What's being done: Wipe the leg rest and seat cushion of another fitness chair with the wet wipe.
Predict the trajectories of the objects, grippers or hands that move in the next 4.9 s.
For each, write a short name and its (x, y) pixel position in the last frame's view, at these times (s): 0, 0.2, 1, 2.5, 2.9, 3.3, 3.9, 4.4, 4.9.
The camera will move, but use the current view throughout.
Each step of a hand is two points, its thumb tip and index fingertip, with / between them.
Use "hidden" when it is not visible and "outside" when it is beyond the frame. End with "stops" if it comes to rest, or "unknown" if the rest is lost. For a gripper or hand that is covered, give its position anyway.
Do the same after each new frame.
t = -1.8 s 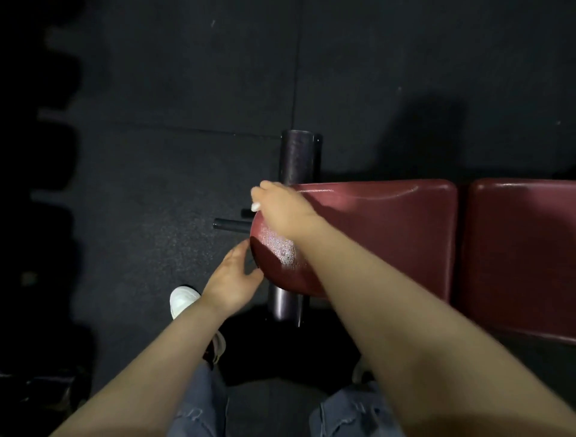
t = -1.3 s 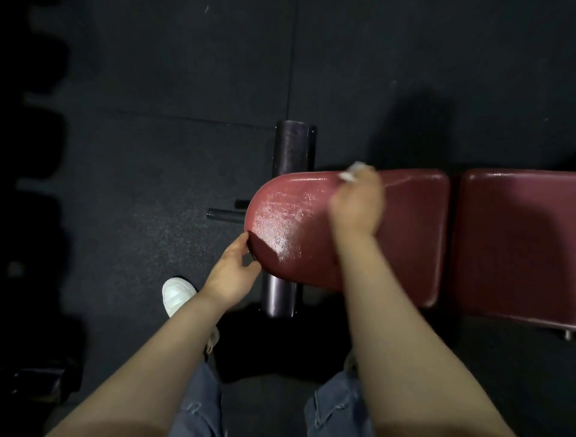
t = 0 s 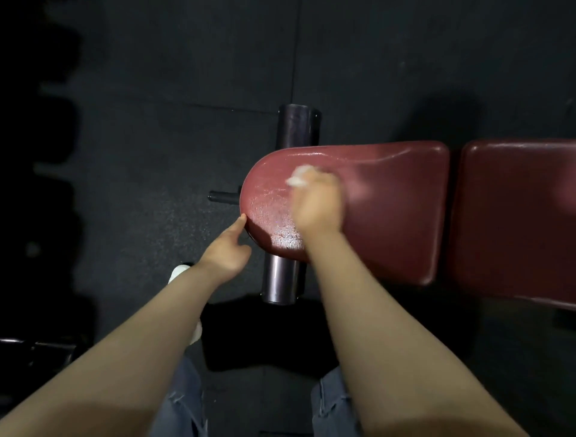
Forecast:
crumpled white wet wipe: (285, 196) (275, 204) (387, 218) (376, 264) (291, 259) (254, 242) (255, 247) (287, 262) (302, 250)
left hand: (242, 248)/(244, 212) (235, 258)/(242, 223) (245, 271)/(246, 234) (250, 271)/(250, 229) (243, 261)/(248, 230) (236, 259)/(239, 227) (235, 257)/(236, 222) (248, 251)/(249, 208) (267, 239)/(265, 197)

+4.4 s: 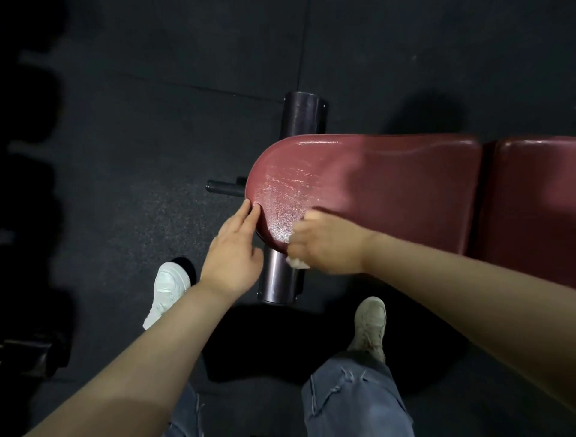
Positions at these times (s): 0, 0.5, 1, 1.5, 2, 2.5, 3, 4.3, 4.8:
crumpled white wet wipe: (296, 262) (314, 249) (350, 211) (385, 176) (415, 140) (433, 150) (466, 132) (441, 275) (506, 292)
left hand: (252, 249)/(255, 201) (275, 236)/(275, 189) (323, 224)/(313, 179) (335, 218)/(312, 178) (364, 249)/(346, 180) (362, 247)/(341, 178) (361, 247)/(340, 178) (359, 249)/(345, 181) (385, 269)/(386, 192)
right hand: (306, 258)/(309, 263) (336, 233)/(334, 239) (372, 193)/(372, 199) (412, 161)/(413, 168) (437, 146)/(441, 148) (456, 147)/(462, 150) (491, 139)/(490, 140) (430, 299)/(434, 299) (516, 310)/(512, 314)

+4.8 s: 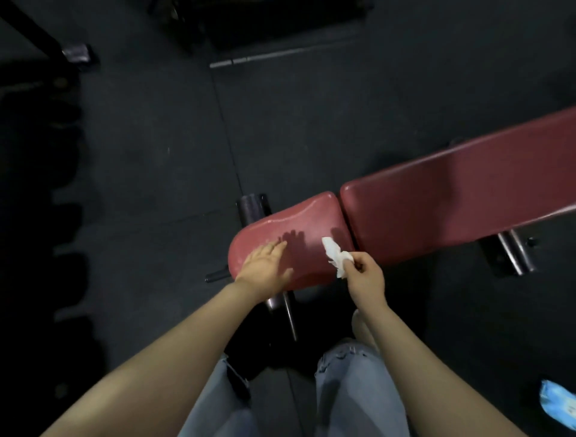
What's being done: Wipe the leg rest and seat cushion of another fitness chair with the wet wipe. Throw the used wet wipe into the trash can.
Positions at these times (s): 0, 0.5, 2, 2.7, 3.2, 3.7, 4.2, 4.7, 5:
crumpled white wet wipe: (337, 256) (450, 301) outside outside outside outside hidden hidden hidden
left hand: (292, 269)/(282, 238) (374, 275)/(381, 226) outside outside outside outside outside outside outside
right hand: (345, 261)/(342, 263) (471, 306)/(466, 315) outside outside outside outside outside outside outside

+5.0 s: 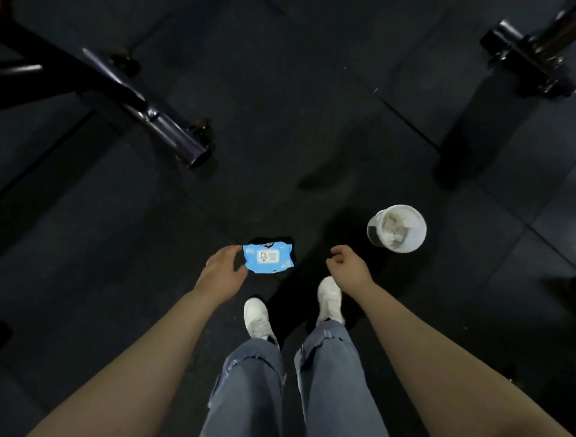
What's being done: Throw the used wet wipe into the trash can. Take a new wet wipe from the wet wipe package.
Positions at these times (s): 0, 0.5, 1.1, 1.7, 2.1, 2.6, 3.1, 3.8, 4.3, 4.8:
blue wet wipe package: (268, 257) (268, 257) (266, 263) (297, 263) (370, 278) outside outside outside outside outside
left hand: (244, 266)/(237, 247) (232, 265)/(227, 255) (241, 275)/(237, 266) (282, 274)/(276, 257) (376, 319)/(353, 271) outside outside outside outside outside
right hand: (328, 260)/(332, 251) (275, 265)/(275, 255) (265, 260)/(267, 257) (294, 265)/(295, 269) (377, 301)/(368, 307) outside outside outside outside outside

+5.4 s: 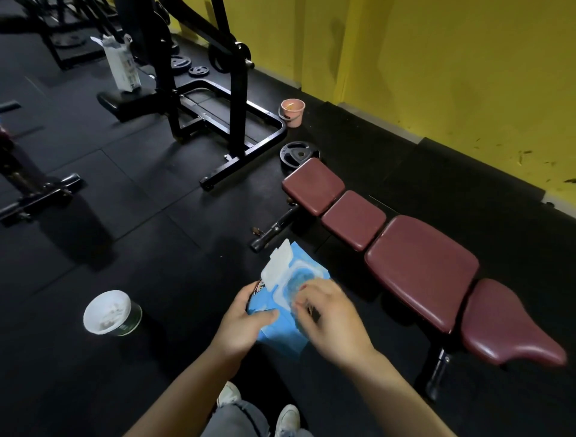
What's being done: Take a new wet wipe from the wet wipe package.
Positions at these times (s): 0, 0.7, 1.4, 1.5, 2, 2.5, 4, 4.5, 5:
blue wet wipe package: (287, 301) (284, 300) (274, 311) (267, 315) (264, 299) (271, 307) (263, 300) (248, 292) (249, 342)
fresh white wet wipe: hidden hidden (306, 269) (317, 259) (310, 292) (307, 331) (296, 351) (285, 338) (285, 316)
left hand: (276, 317)/(268, 286) (272, 313)/(265, 284) (263, 324)/(256, 297) (256, 328)/(250, 304) (248, 313)/(243, 293) (258, 326)/(254, 299) (244, 319)/(244, 294) (231, 314)/(229, 289) (241, 317)/(244, 295)
right hand: (297, 304)/(299, 312) (301, 289)/(302, 291) (335, 243)/(331, 251) (343, 229)/(339, 236) (279, 294)/(301, 272) (289, 288)/(299, 282) (279, 302)/(281, 297) (266, 289)/(272, 290) (284, 286)/(282, 286)

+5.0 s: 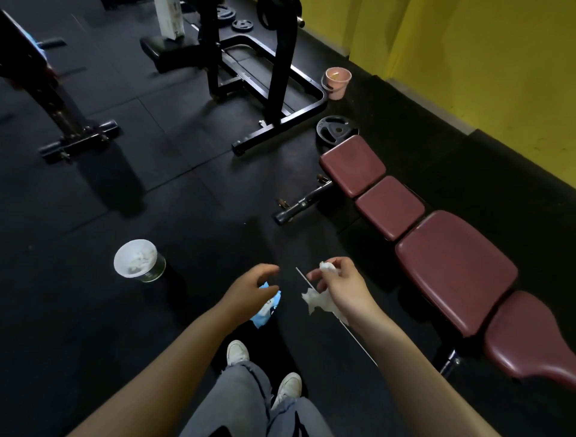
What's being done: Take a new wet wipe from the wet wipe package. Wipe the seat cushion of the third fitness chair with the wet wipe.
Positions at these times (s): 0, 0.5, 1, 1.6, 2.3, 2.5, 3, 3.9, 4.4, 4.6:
fresh white wet wipe: (322, 296) (332, 294) (366, 293) (388, 267) (389, 150) (394, 137) (399, 110) (410, 109) (385, 103) (376, 106)
left hand: (275, 289)/(280, 267) (328, 292)/(332, 287) (344, 294)/(350, 290) (374, 245)/(375, 252) (362, 139)/(381, 127) (363, 118)/(384, 116) (393, 108)/(420, 104) (411, 103)/(410, 105) (379, 103)/(372, 103) (373, 106)/(366, 104)
right hand: (324, 265)/(322, 265) (333, 274)/(327, 270) (380, 262)/(376, 262) (410, 257)/(405, 263) (424, 172)/(430, 158) (439, 146)/(433, 141) (427, 133)/(427, 131) (416, 100)/(420, 98) (390, 93)/(391, 93) (377, 104)/(380, 104)

